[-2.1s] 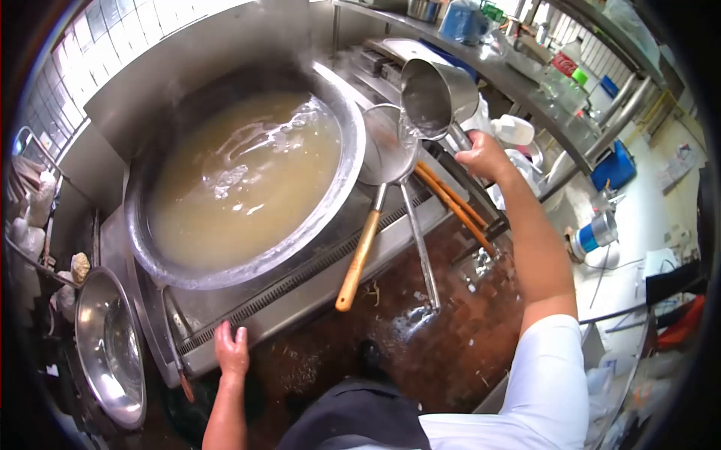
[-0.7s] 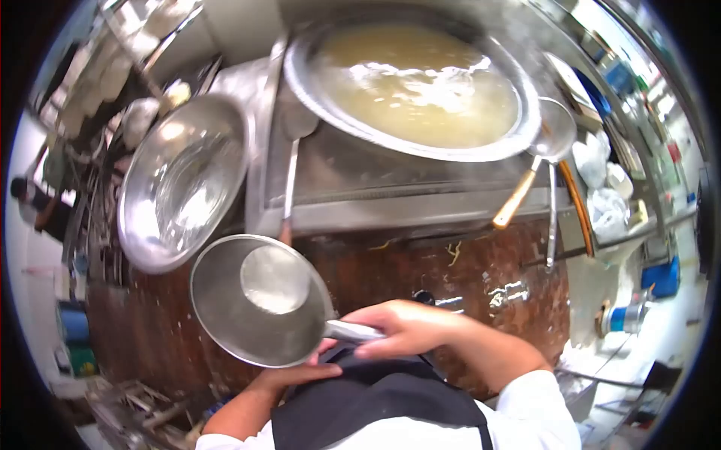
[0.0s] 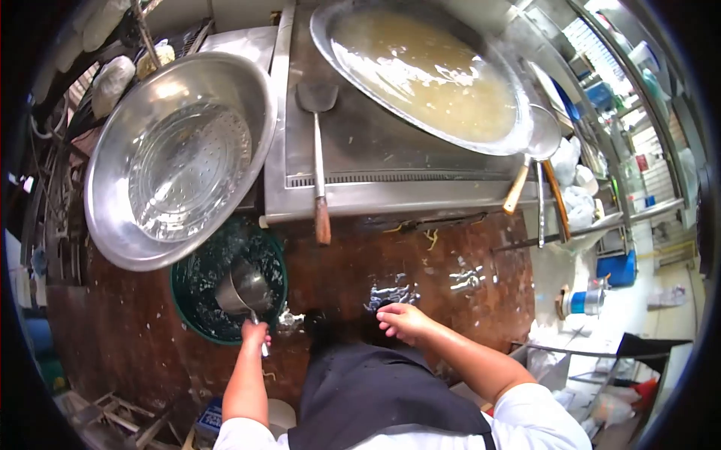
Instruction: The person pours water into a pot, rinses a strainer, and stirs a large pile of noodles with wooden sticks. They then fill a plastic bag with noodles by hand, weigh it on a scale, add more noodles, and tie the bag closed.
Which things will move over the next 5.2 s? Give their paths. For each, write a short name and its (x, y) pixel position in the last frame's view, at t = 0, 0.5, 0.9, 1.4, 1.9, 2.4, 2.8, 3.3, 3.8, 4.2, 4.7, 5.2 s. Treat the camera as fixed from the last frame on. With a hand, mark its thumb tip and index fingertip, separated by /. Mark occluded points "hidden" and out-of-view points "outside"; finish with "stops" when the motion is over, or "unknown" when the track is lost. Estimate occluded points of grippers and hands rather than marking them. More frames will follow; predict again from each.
metal water dipper with handle: (243, 290) (251, 307) (254, 167) (306, 110) (324, 120) (331, 106) (383, 105) (376, 146) (365, 148) hidden hidden hidden
left hand: (263, 323)/(259, 323) (269, 385)/(266, 373) (279, 289)/(263, 275) (308, 193)/(295, 188) (331, 205)/(313, 198) (327, 187)/(313, 172) (403, 188)/(388, 172) (338, 332)/(321, 319) (341, 419)/(343, 416) outside outside outside
right hand: (376, 315)/(376, 313) (375, 247)/(368, 244) (311, 134)/(307, 137) (403, 164)/(407, 155) (367, 154)/(369, 152) (353, 148)/(352, 155) (384, 164)/(374, 175) (408, 199)/(406, 194) (379, 167)/(386, 171) (225, 386)/(212, 371) outside outside

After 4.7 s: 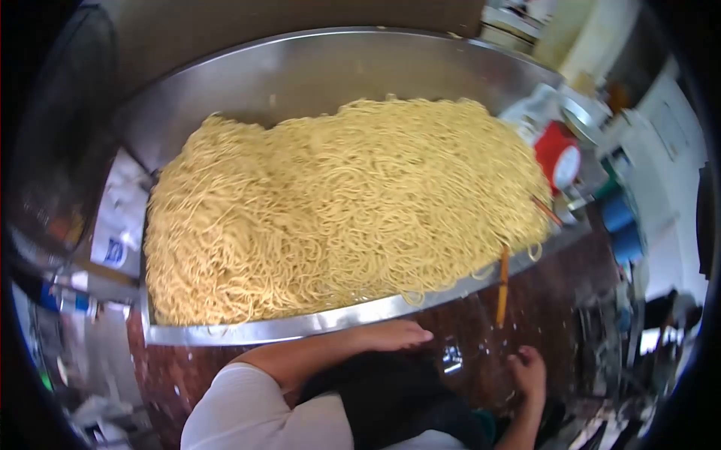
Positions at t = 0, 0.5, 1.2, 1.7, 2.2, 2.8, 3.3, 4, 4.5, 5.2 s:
light brown wooden stick: (502, 287) (496, 271) (379, 268) (338, 311) (368, 178) (339, 165) (340, 205) (431, 166) (359, 281) (270, 226)
reddish brown wooden stick: (546, 210) (546, 210) (544, 211) (570, 178) (523, 186) (531, 159) (527, 174) (521, 194) (478, 142) (455, 191)
left hand: (431, 338)/(425, 338) (503, 256)/(505, 270) (391, 289)/(371, 296) (332, 381)/(304, 378) (375, 189)/(360, 190) (336, 177)/(324, 184) (347, 241)/(335, 252) (429, 174)/(418, 173) (357, 320)/(338, 329) (231, 322)/(209, 319)
right hand: (510, 359)/(520, 350) (561, 233)/(567, 225) (557, 225)/(560, 219) (610, 186)/(612, 186) (559, 193)/(555, 183) (577, 166)/(569, 155) (443, 122)/(443, 125) (552, 201)/(547, 192) (508, 143)/(502, 139) (491, 195)/(482, 185)

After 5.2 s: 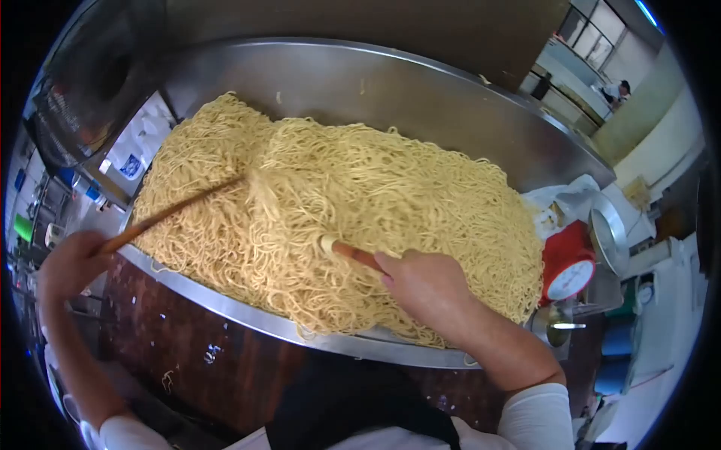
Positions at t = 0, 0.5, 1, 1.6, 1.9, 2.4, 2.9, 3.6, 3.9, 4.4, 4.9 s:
light brown wooden stick: (171, 210) (226, 210) (300, 210) (438, 296) (424, 312) (292, 166) (200, 178) (461, 224) (423, 252) (420, 304) (369, 340)
reddish brown wooden stick: (355, 254) (565, 322) (500, 195) (557, 249) (536, 257) (560, 239) (549, 238) (540, 238) (545, 263) (492, 305) hidden
left hand: (111, 257)/(106, 249) (437, 220)/(425, 218) (226, 277)/(206, 273) (424, 311)/(411, 304) (389, 336)/(372, 325) (269, 179)/(265, 179) (146, 248)/(139, 247) (457, 235)/(439, 237) (408, 278)/(382, 277) (421, 325)/(416, 292) outside/(356, 448)
right hand: (391, 280)/(391, 262) (607, 366)/(607, 354) (520, 206)/(516, 207) (576, 265)/(574, 260) (550, 273)/(547, 263) (632, 300)/(633, 277) (367, 182)/(366, 182) (555, 268)/(553, 262) (575, 282)/(571, 270) (493, 314)/(496, 295) (427, 339)/(411, 318)

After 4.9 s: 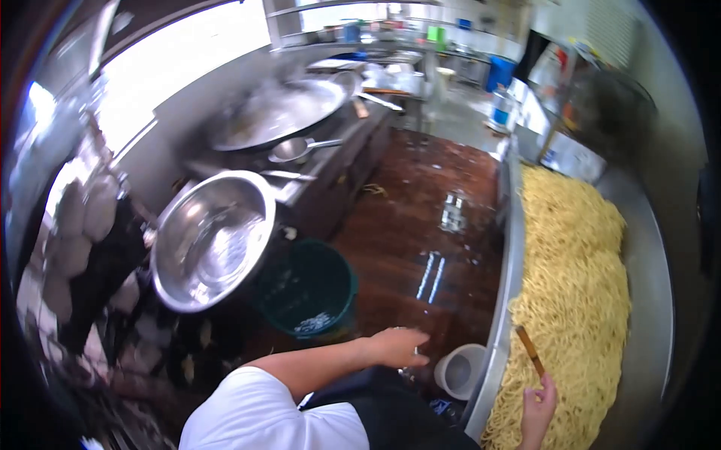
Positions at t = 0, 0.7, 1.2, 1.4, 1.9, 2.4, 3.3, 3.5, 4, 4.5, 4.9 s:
white plastic bag: hidden hidden hidden hidden hidden hidden hidden hidden (397, 80) (391, 61) (400, 65)
left hand: (426, 358)/(427, 338) (282, 363)/(284, 355) (355, 339)/(359, 332) (381, 307)/(384, 299) (410, 234)/(409, 234) (437, 149)/(437, 151) (402, 71)/(397, 73) (400, 77)/(396, 80) (396, 77)/(393, 80) (384, 57)/(385, 56) (388, 60)/(393, 59)
right hand: (527, 393)/(546, 376) (348, 370)/(356, 349) (410, 357)/(423, 344) (432, 335)/(443, 325) (454, 239)/(459, 241) (468, 168)/(472, 174) (472, 114)/(476, 118) (462, 98)/(467, 103) (424, 74)/(424, 76) (429, 75)/(430, 78) (423, 74)/(424, 77)

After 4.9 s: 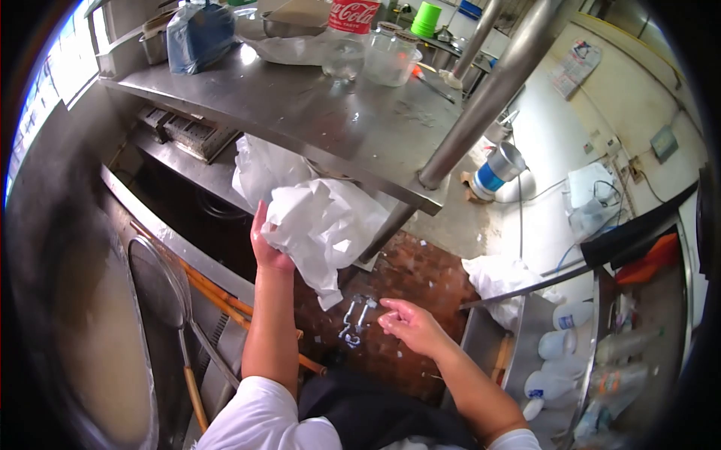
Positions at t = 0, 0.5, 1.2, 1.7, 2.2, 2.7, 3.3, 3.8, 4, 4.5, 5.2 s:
white plastic bag: (304, 234) (270, 252) (198, 293) (422, 308) (524, 447) outside outside outside outside outside hidden
left hand: (260, 206)/(283, 191) (216, 214)/(254, 206) (124, 306)/(161, 302) (365, 222)/(418, 250) (561, 409)/(573, 415) outside/(539, 437) (482, 437)/(483, 444) (423, 407)/(419, 396) (344, 426)/(349, 400) (420, 441)/(411, 430) unknown
right hand: (382, 322)/(381, 304) (360, 312)/(364, 286) (316, 223)/(319, 217) (438, 310)/(407, 304) outside/(513, 442) outside outside outside outside outside unknown

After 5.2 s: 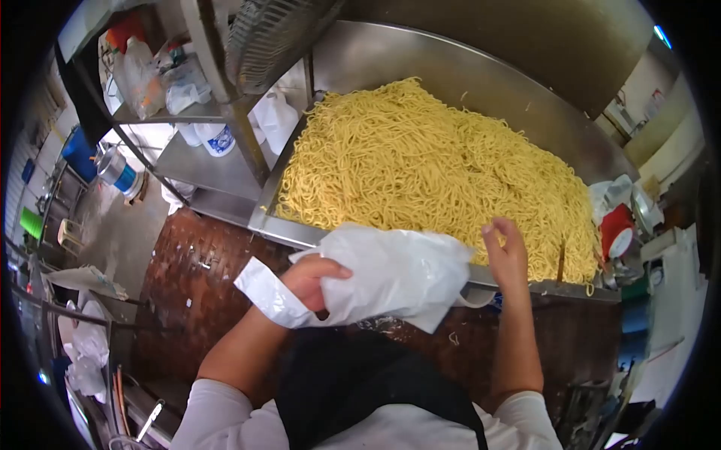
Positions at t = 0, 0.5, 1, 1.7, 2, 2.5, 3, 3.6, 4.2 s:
white plastic bag: (383, 276) (399, 243) (428, 187) (461, 160) (505, 183) (457, 184) (474, 214) (460, 202) (440, 210)
left hand: (346, 257)/(370, 250) (415, 196)/(430, 198) (374, 140)/(388, 138) (380, 147)/(394, 154) (446, 170)/(456, 181) (411, 183)/(427, 187) (418, 204)/(433, 209) (373, 160)/(385, 157) (350, 186)/(357, 190)
right hand: (473, 236)/(479, 228) (419, 217)/(421, 196) (484, 165)/(505, 145) (509, 122)/(510, 119) (466, 106)/(466, 81) (393, 121)/(392, 103) (402, 133)/(403, 120) (432, 50)/(428, 36) (390, 126)/(379, 105)

